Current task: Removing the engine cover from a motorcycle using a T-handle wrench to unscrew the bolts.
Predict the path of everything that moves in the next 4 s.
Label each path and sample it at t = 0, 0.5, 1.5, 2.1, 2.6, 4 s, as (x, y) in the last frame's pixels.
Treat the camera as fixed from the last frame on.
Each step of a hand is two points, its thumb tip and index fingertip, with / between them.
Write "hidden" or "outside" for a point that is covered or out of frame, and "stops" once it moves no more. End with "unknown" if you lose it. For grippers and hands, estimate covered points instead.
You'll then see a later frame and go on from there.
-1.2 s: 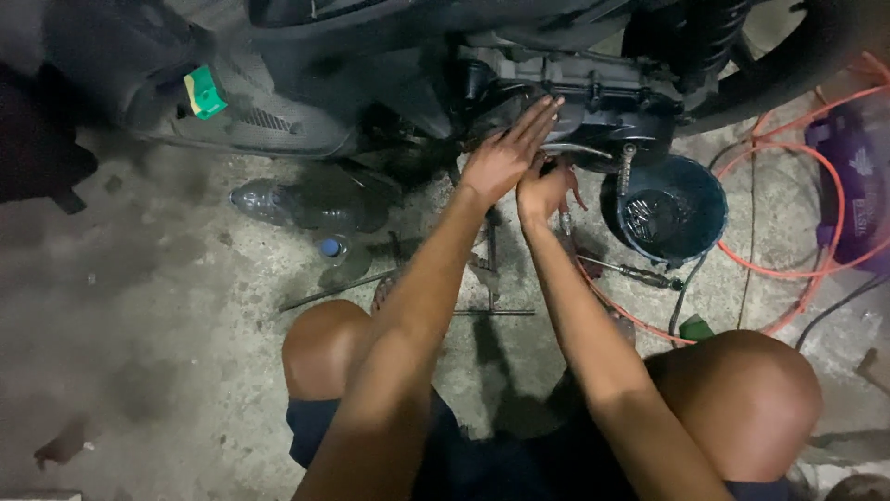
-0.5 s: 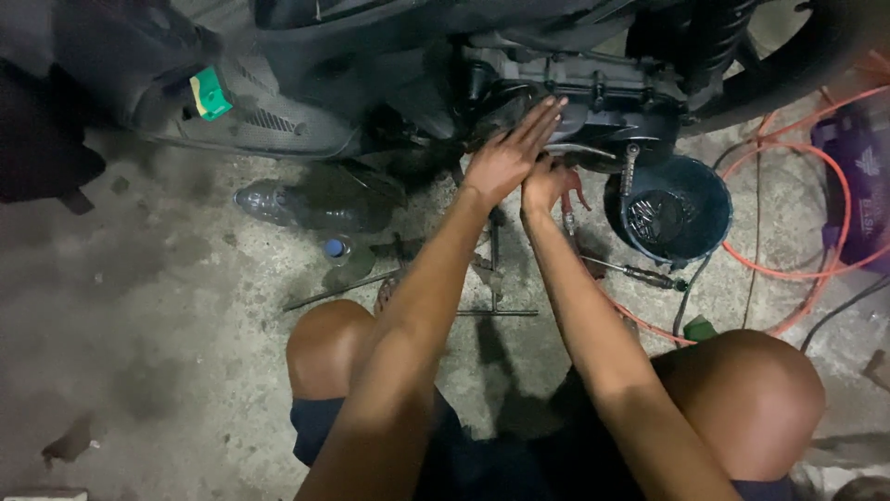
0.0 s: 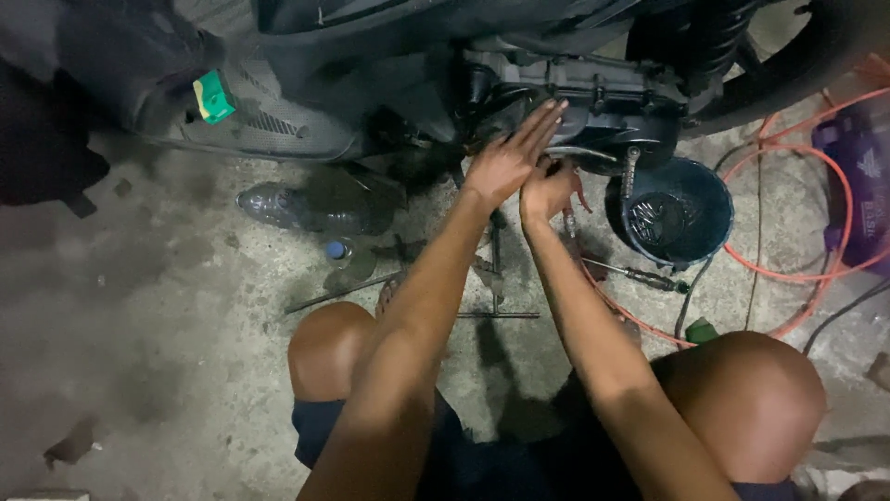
left hand: (518, 133)/(554, 108) (531, 137)/(558, 112) (542, 144)/(561, 114) (532, 142)/(560, 114) (526, 142)/(561, 111) (523, 137)/(561, 111)

